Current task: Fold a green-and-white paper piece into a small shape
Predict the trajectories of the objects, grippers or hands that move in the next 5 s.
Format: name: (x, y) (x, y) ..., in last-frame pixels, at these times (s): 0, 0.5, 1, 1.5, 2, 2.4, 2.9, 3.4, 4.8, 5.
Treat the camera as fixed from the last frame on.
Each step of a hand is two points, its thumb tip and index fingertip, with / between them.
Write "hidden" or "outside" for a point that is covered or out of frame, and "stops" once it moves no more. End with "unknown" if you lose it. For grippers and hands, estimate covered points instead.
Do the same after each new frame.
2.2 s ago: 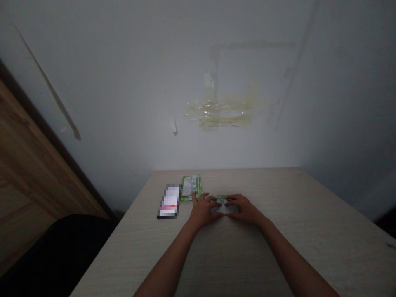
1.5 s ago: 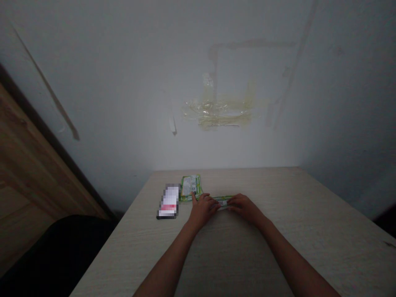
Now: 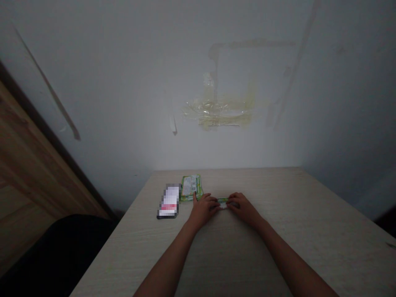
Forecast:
right hand: (229, 206)/(226, 205) (228, 207)/(225, 203) (230, 202)/(228, 201) (230, 202)/(227, 196) (229, 203)/(225, 196) (228, 204)/(225, 197) stops

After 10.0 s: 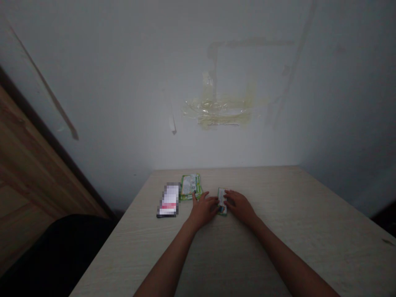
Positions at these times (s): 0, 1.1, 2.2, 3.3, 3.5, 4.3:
right hand: (225, 202)/(223, 196) (227, 202)/(224, 200) (229, 198)/(228, 198) (229, 191)/(228, 189) (230, 191)/(229, 188) (228, 200)/(227, 200)

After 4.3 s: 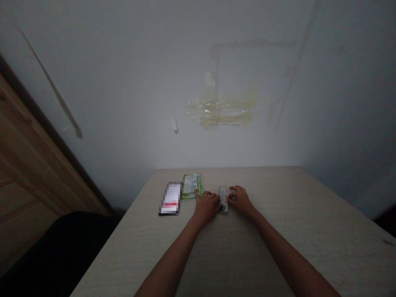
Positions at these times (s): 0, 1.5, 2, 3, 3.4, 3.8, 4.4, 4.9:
right hand: (229, 199)/(228, 199) (229, 203)/(228, 203) (228, 206)/(228, 206) (230, 212)/(229, 212) (231, 214)/(230, 213) (230, 211)/(230, 210) (228, 202)/(228, 201) (228, 194)/(227, 194)

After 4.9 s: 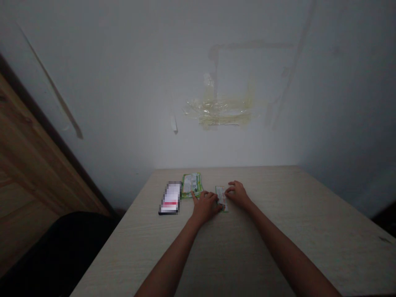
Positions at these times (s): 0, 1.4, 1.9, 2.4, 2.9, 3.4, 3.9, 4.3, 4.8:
right hand: (227, 194)/(226, 193) (227, 195)/(227, 195) (228, 190)/(227, 190) (226, 193)/(226, 192) (227, 197)/(226, 196) (227, 203)/(226, 203) (229, 211)/(228, 211) stops

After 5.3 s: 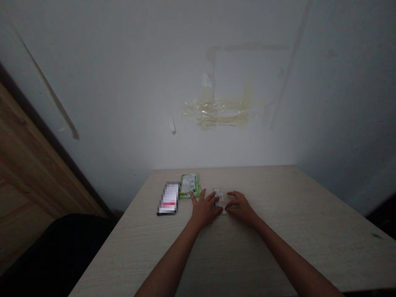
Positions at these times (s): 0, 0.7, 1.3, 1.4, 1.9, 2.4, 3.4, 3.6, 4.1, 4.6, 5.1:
right hand: (227, 209)/(227, 208) (226, 198)/(225, 197) (224, 189)/(224, 189) (224, 189)/(224, 189) (224, 187)/(223, 187) (224, 191)/(223, 190) (226, 202)/(225, 202) (226, 205)/(226, 205) (228, 211)/(227, 211) stops

